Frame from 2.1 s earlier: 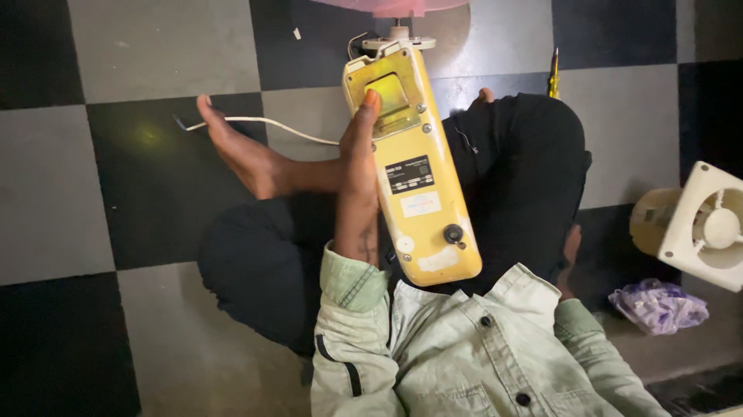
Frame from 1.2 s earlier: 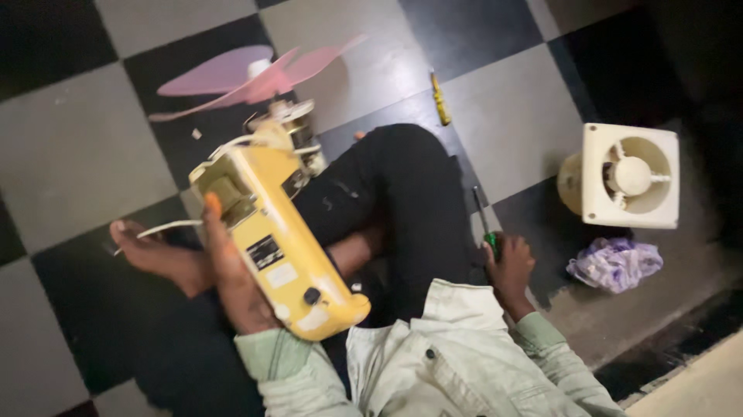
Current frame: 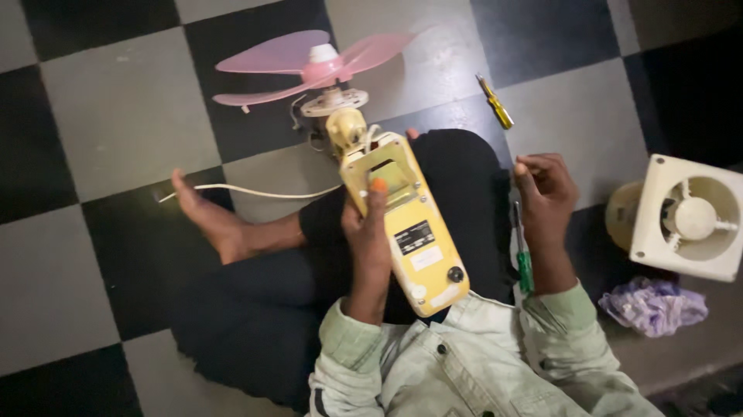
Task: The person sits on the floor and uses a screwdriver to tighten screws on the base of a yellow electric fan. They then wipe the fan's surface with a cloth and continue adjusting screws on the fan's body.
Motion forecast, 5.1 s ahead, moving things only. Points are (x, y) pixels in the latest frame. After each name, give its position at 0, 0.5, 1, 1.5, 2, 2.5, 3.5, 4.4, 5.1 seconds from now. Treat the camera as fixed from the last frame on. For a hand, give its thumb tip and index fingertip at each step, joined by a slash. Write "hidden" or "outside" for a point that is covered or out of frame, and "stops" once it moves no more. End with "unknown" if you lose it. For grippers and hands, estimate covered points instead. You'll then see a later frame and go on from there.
yellow electric fan with pink blades: (401, 206) (394, 219) (384, 222) (383, 225) (390, 220) (395, 220) stops
green-handled screwdriver: (522, 253) (522, 253) (522, 253) (522, 253) (517, 251) (529, 200) (489, 172) (472, 141) (468, 139)
right hand: (514, 169)/(516, 165) (411, 153)/(400, 145) (399, 160)/(383, 154) (483, 174)/(481, 158) (520, 268)/(531, 255) (553, 212)/(574, 209) (515, 187)/(540, 175) (520, 176)/(557, 129) (524, 169)/(522, 116)

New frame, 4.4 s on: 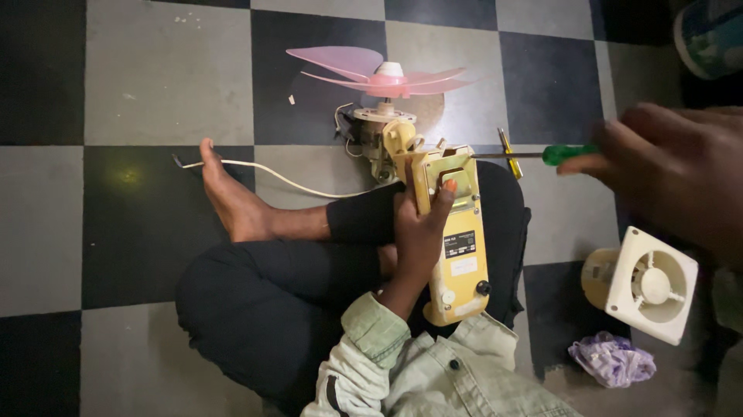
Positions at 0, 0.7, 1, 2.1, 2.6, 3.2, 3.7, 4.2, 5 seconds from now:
green-handled screwdriver: (549, 154) (550, 150) (556, 143) (547, 160) (568, 163) (556, 101) (473, 157) (457, 158) (462, 152)
left hand: (452, 186)/(446, 169) (453, 189)/(445, 169) (456, 184)/(448, 171) (456, 186)/(448, 168) (454, 187)/(445, 164) (451, 191)/(443, 176) (457, 192)/(439, 169) (456, 193)/(444, 184) (429, 196)/(419, 171)
right hand: (583, 189)/(618, 157) (589, 182)/(600, 139) (581, 168)/(616, 121) (568, 194)/(566, 142) (580, 187)/(590, 146) (541, 126)/(566, 100) (486, 168)/(483, 148) (479, 174)/(487, 147) (472, 172)/(473, 144)

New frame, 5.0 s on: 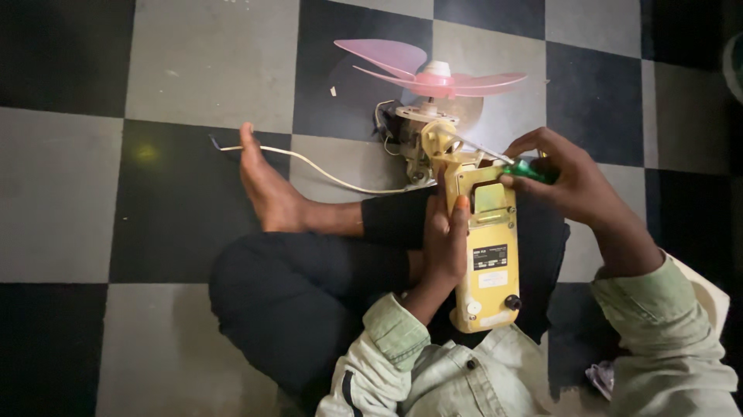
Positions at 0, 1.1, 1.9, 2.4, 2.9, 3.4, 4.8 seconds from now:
yellow electric fan with pink blades: (484, 229) (492, 220) (480, 228) (434, 211) (411, 130) (390, 83) hidden
green-handled screwdriver: (507, 162) (532, 156) (548, 176) (537, 298) (524, 279) (525, 280) hidden
left hand: (464, 203)/(454, 177) (466, 207)/(454, 170) (467, 215)/(452, 176) (422, 183)/(439, 181) (409, 92)/(392, 81) (368, 20)/(380, 19) unknown
right hand: (511, 184)/(515, 156) (525, 170)/(523, 167) (572, 160)/(545, 159) (533, 291)/(542, 281) (518, 281)/(530, 284) (520, 285)/(531, 287) (515, 289)/(525, 288)

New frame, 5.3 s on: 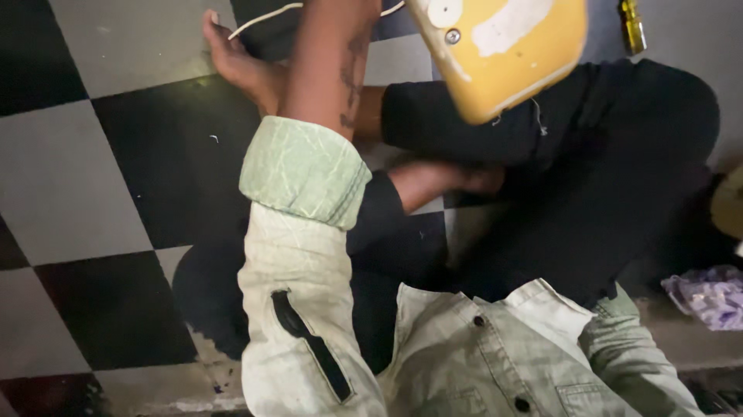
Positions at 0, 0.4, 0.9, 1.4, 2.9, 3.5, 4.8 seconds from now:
yellow electric fan with pink blades: hidden hidden outside outside outside (456, 66) (469, 88)
right hand: (573, 186)/(586, 182) (575, 179)/(588, 175) (582, 179)/(593, 176) (589, 190)/(599, 186) (606, 201)/(609, 194) (636, 86)/(651, 44) (487, 104)/(511, 99)

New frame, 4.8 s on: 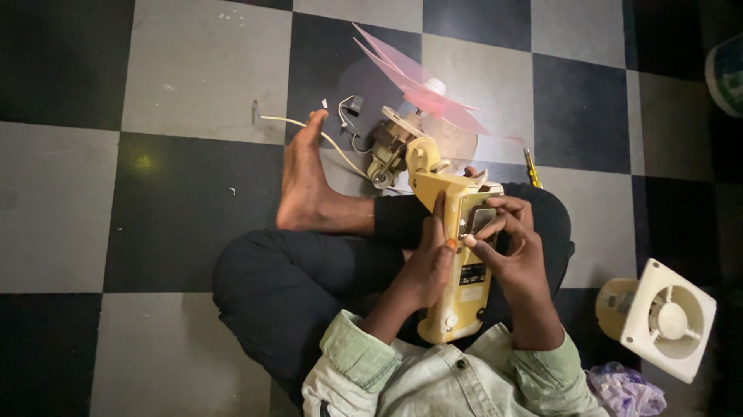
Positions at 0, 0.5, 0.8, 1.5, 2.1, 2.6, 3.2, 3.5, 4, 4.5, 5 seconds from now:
green-handled screwdriver: hidden hidden hidden hidden (623, 290) (597, 302) (540, 300) (545, 294) (550, 281) (560, 262) (555, 266)
left hand: (450, 239)/(437, 193) (453, 240)/(438, 194) (452, 234)/(439, 193) (463, 217)/(433, 186) (458, 220)/(430, 189) (450, 221)/(435, 189) (457, 224)/(438, 189) (458, 222)/(440, 188) (460, 221)/(440, 187) stops
right hand: (466, 241)/(480, 240) (469, 241)/(481, 240) (492, 240)/(500, 224) (542, 307)/(549, 294) (637, 312)/(643, 315) (633, 343)/(640, 322) (582, 318)/(592, 308) (580, 323)/(616, 319) (567, 301)/(604, 290) (600, 276)/(598, 268) (608, 322)/(605, 289)

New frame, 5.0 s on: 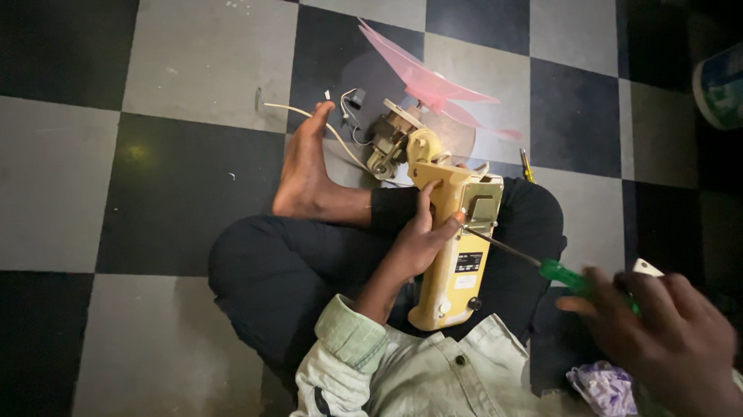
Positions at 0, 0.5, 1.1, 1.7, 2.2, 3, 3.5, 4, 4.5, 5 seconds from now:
green-handled screwdriver: (546, 266) (546, 269) (553, 273) (555, 278) (528, 281) (568, 260) (561, 268) (563, 261) (533, 276) (586, 262)
right hand: (594, 323)/(593, 291) (593, 319)/(609, 295) (591, 329)/(584, 287) (579, 332)/(576, 300) (564, 298)/(563, 269) (602, 305)/(598, 271) (600, 316)/(585, 279) (584, 300)/(615, 278) (576, 307)/(571, 277) (617, 305)/(615, 265)

